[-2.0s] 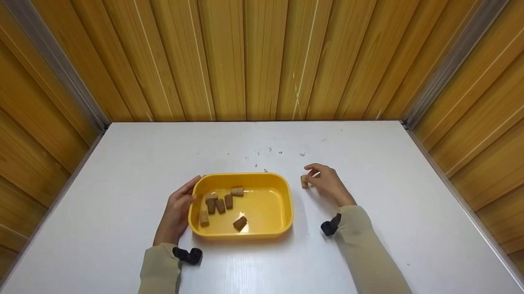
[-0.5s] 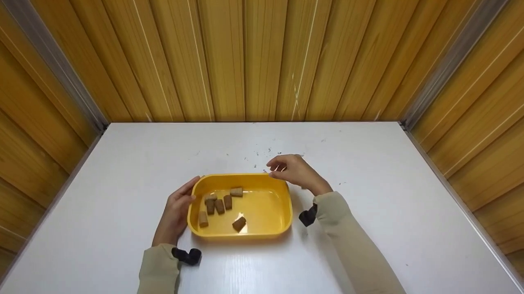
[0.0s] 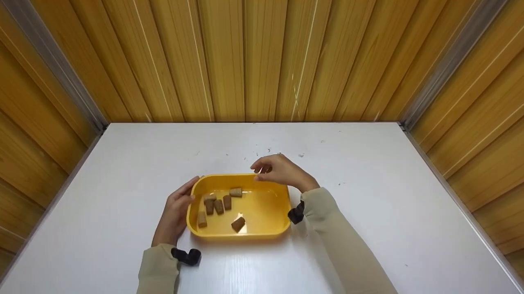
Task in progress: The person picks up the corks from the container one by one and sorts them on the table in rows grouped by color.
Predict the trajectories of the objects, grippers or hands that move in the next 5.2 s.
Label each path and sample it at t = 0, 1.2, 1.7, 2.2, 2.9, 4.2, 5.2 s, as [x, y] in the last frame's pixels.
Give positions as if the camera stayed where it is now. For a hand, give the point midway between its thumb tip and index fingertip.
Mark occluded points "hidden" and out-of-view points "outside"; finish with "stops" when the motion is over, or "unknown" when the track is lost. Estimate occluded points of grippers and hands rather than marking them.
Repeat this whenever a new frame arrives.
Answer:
light tan cork: [236, 192] [236, 192] [236, 195] [237, 198] [244, 203] [251, 193] [260, 185]
right hand: [258, 177] [244, 197] [244, 198] [244, 200] [249, 207] [257, 197] [265, 187]

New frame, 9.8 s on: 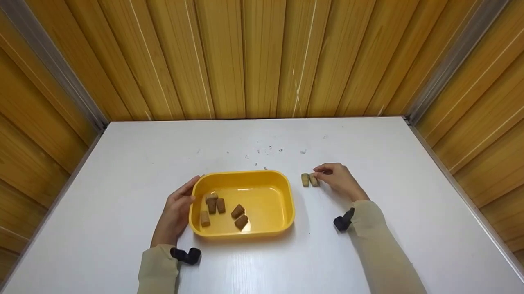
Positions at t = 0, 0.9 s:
right hand: [318, 175] [310, 167]

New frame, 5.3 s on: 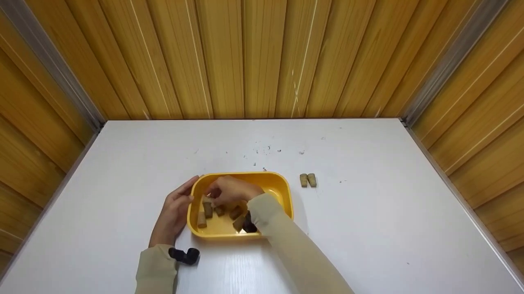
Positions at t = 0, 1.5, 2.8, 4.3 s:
light tan cork: [208, 198] [211, 201] [232, 186] [283, 163]
right hand: [211, 206] [211, 203] [235, 189] [287, 166]

